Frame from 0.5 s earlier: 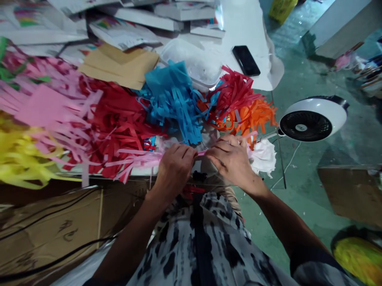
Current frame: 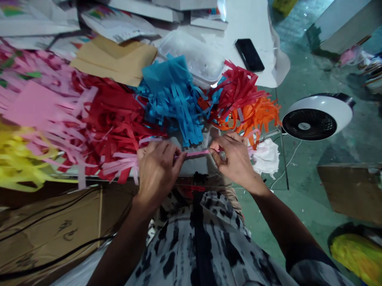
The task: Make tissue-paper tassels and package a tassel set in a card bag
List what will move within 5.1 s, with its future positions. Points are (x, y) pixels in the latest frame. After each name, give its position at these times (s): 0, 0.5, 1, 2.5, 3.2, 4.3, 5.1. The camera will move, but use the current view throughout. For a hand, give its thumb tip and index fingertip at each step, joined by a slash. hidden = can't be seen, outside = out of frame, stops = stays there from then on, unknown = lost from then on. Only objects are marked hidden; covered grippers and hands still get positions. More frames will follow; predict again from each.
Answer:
pink tissue-paper tassel: (196, 153) (202, 167) (205, 173) (189, 211) (176, 202) (177, 187) (171, 201)
left hand: (184, 153)/(179, 155) (194, 177)/(199, 164) (191, 185)/(196, 179) (195, 190)/(189, 189) (190, 170)/(188, 172) (185, 159)/(179, 152) (192, 183)/(192, 179)
right hand: (214, 150)/(212, 151) (223, 164)/(218, 162) (230, 165)/(226, 165) (193, 191)/(186, 173) (183, 161)/(182, 161) (203, 45)/(200, 51) (193, 175)/(191, 170)

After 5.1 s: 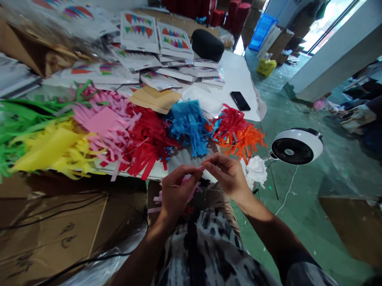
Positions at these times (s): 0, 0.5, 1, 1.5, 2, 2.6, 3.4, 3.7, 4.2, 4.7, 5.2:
pink tissue-paper tassel: (187, 184) (185, 185) (183, 188) (186, 190) (186, 190) (186, 188) (194, 184) (202, 177) (228, 108) (218, 117) (218, 117)
pink fringed tissue-paper sheet: (103, 121) (103, 121) (103, 121) (103, 121) (103, 121) (103, 121) (103, 121) (103, 121) (103, 121) (104, 122) (109, 128)
left hand: (202, 173)/(201, 172) (202, 176)/(201, 175) (202, 178)/(202, 179) (204, 180)/(206, 181) (204, 179)/(205, 180) (206, 179)/(205, 181) (208, 180)/(210, 180) (206, 174)/(207, 184) (178, 158)/(180, 157) (149, 155)/(154, 156) (98, 155)/(105, 155)
right hand: (204, 164)/(202, 165) (206, 169)/(204, 171) (205, 175)/(203, 175) (208, 176)/(207, 179) (208, 176)/(207, 177) (209, 176)/(208, 179) (211, 173)/(211, 177) (213, 165)/(209, 162) (225, 122)/(220, 113) (109, 121)/(107, 115) (101, 113)/(113, 117)

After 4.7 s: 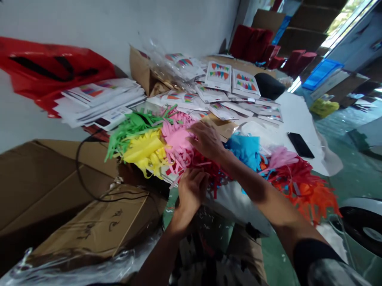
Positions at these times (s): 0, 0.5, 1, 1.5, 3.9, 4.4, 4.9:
pink fringed tissue-paper sheet: (181, 138) (181, 143) (183, 146) (187, 149) (186, 151) (185, 148) (179, 152)
left hand: (207, 176)/(208, 178) (178, 168)/(182, 169) (168, 144)/(165, 136) (174, 141)/(173, 145) (176, 148)/(177, 146) (178, 148)/(179, 151) (165, 145)/(167, 146)
right hand: (188, 139)/(186, 134) (184, 132)/(188, 136) (188, 134)/(191, 139) (187, 140)/(188, 141) unknown

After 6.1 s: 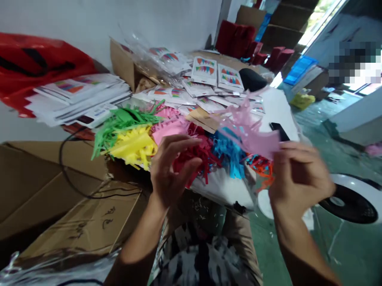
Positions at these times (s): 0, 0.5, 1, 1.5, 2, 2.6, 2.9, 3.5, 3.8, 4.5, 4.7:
pink fringed tissue-paper sheet: (254, 137) (245, 187) (265, 222) (260, 235) (240, 192) (239, 183) (244, 184) (236, 187) (233, 186) (233, 186) (237, 187)
left hand: (198, 157)/(198, 142) (249, 194)/(243, 185) (267, 242)/(256, 244) (244, 213)/(230, 209) (237, 211)/(246, 197) (232, 193)/(233, 191) (229, 188)/(231, 187) (228, 189)/(222, 194) (222, 180)/(217, 181) (225, 180)/(225, 170) (245, 204)/(252, 188)
right hand: (281, 151)/(280, 153) (264, 202)/(266, 205) (283, 239)/(258, 201) (282, 223)/(286, 222) (253, 187)/(253, 181) (256, 195)/(247, 191) (290, 191)/(273, 181) (252, 190)/(252, 194) (250, 186)/(250, 190) (247, 182)/(250, 189) (248, 181)/(248, 186)

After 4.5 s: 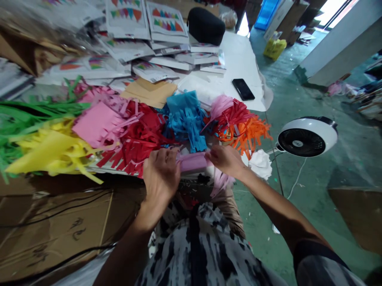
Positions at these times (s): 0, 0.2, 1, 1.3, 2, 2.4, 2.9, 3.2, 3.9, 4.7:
pink fringed tissue-paper sheet: (193, 163) (197, 162) (187, 164) (199, 161) (195, 160) (197, 159) (195, 160) (195, 159) (194, 159) (197, 156)
left hand: (180, 160)/(179, 149) (205, 177)/(209, 160) (167, 177)/(171, 169) (196, 171)/(201, 166) (183, 160)/(177, 165) (188, 172)/(197, 166) (189, 164)/(191, 164) (192, 164)/(190, 162) (185, 166)/(186, 165) (190, 163)/(198, 159)
right hand: (209, 154)/(214, 159) (210, 153)/(212, 156) (213, 164)/(207, 165) (211, 167)/(208, 165) (211, 154)/(216, 157) (210, 165)/(204, 167) (205, 161)/(204, 163) (203, 160)/(203, 162) (208, 159)/(208, 160) (203, 160)/(200, 161)

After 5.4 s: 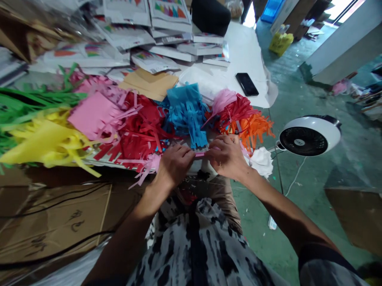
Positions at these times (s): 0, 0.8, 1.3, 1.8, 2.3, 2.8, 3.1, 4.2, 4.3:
pink fringed tissue-paper sheet: (200, 155) (193, 154) (199, 164) (200, 167) (193, 155) (180, 175) (187, 167) (180, 158) (179, 159)
left hand: (193, 157)/(194, 158) (185, 154)/(180, 155) (190, 174)/(196, 165) (181, 182)/(190, 175) (188, 164)/(195, 161) (199, 154)/(195, 155) (195, 150)/(192, 151) (183, 137)/(182, 139) (181, 135)/(181, 138)
right hand: (210, 156)/(206, 157) (205, 149)/(207, 152) (209, 158)/(209, 159) (220, 155)/(215, 153) (201, 151)/(196, 156) (200, 139)/(194, 144) (188, 138)/(193, 144) (206, 92)/(206, 92) (207, 87)/(207, 88)

